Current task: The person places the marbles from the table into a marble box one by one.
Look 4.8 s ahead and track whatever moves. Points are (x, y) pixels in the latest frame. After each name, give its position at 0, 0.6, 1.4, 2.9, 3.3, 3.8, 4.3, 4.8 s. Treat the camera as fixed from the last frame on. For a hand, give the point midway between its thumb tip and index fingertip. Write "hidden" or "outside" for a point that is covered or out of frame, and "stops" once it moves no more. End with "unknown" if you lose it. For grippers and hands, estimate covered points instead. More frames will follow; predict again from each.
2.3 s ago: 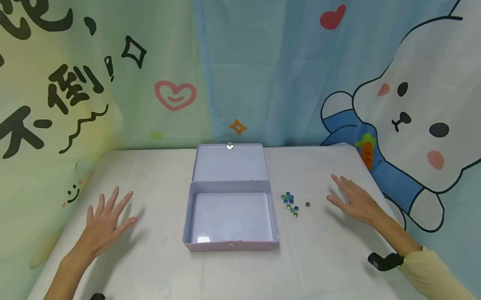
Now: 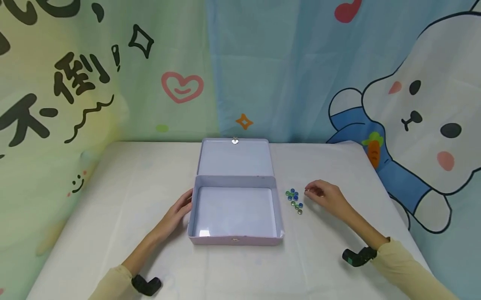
amber glass marble: (306, 191) (244, 185) hidden (232, 196) stops
right hand: (309, 191) (248, 187) (210, 213) (232, 190) (284, 184) (307, 202) stops

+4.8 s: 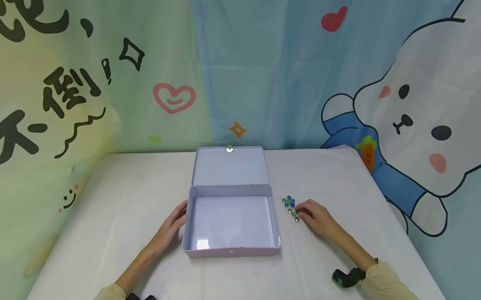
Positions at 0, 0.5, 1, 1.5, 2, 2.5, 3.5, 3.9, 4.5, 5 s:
blue glass marble: (297, 211) (302, 204) (299, 195) (269, 189) (228, 185) (199, 212) (219, 227) (229, 235) stops
right hand: (302, 210) (307, 203) (303, 193) (274, 186) (237, 185) (210, 210) (205, 221) (208, 214) (250, 187) (302, 203)

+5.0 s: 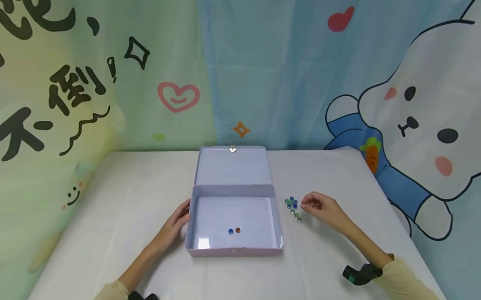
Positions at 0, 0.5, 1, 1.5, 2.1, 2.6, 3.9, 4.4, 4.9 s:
clear greenish glass marble: (299, 220) (299, 219) (299, 218) (299, 219) (299, 213) (285, 202) (201, 208) hidden hidden
right hand: (305, 204) (303, 220) (303, 219) (304, 220) (305, 213) (290, 201) (210, 205) (207, 213) (207, 213)

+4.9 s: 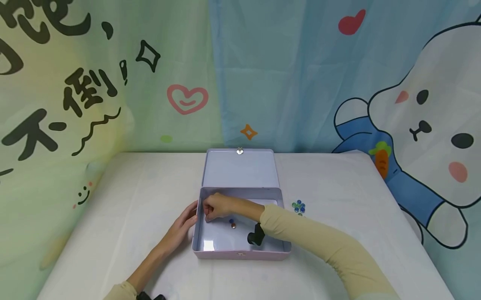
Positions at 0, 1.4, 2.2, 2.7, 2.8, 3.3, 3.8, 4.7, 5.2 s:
blue glass marble: (302, 210) (302, 210) (302, 210) (302, 209) (302, 209) (302, 209) (304, 209) (299, 199) (251, 194)
right hand: (214, 215) (316, 196) (307, 209) (306, 209) (306, 209) (305, 209) (308, 209) (302, 200) (256, 196)

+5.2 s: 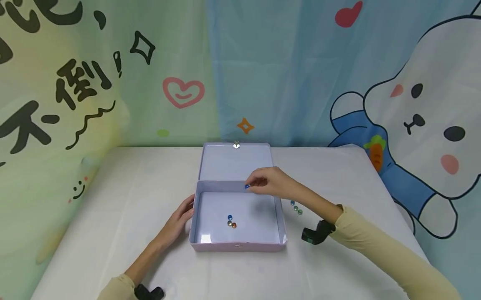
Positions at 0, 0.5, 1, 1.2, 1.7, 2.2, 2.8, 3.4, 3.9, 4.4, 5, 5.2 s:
blue glass marble: (247, 186) (211, 212) (219, 213) (222, 214) (231, 215) stops
green glass marble: (300, 212) (300, 212) (300, 212) (300, 212) (300, 212) (300, 212) (300, 212) (300, 210) (300, 211) (300, 211) (302, 198) (295, 193)
right hand: (253, 189) (219, 209) (215, 213) (215, 213) (218, 203) (238, 190) (306, 188) (305, 209) (304, 211) (304, 211) (307, 197) (300, 191)

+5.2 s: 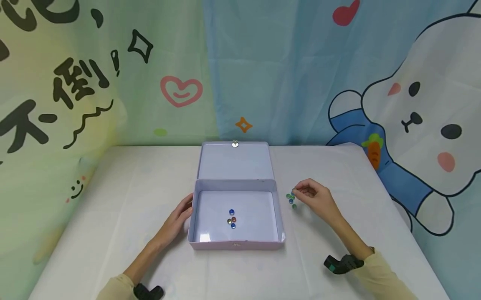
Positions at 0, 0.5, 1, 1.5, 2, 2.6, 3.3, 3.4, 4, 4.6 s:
green glass marble: (293, 192) (259, 177) (207, 201) hidden hidden hidden (221, 209) stops
right hand: (299, 190) (264, 179) (216, 200) (210, 211) (209, 213) (209, 211) (245, 176) (259, 173) (304, 188) (304, 194)

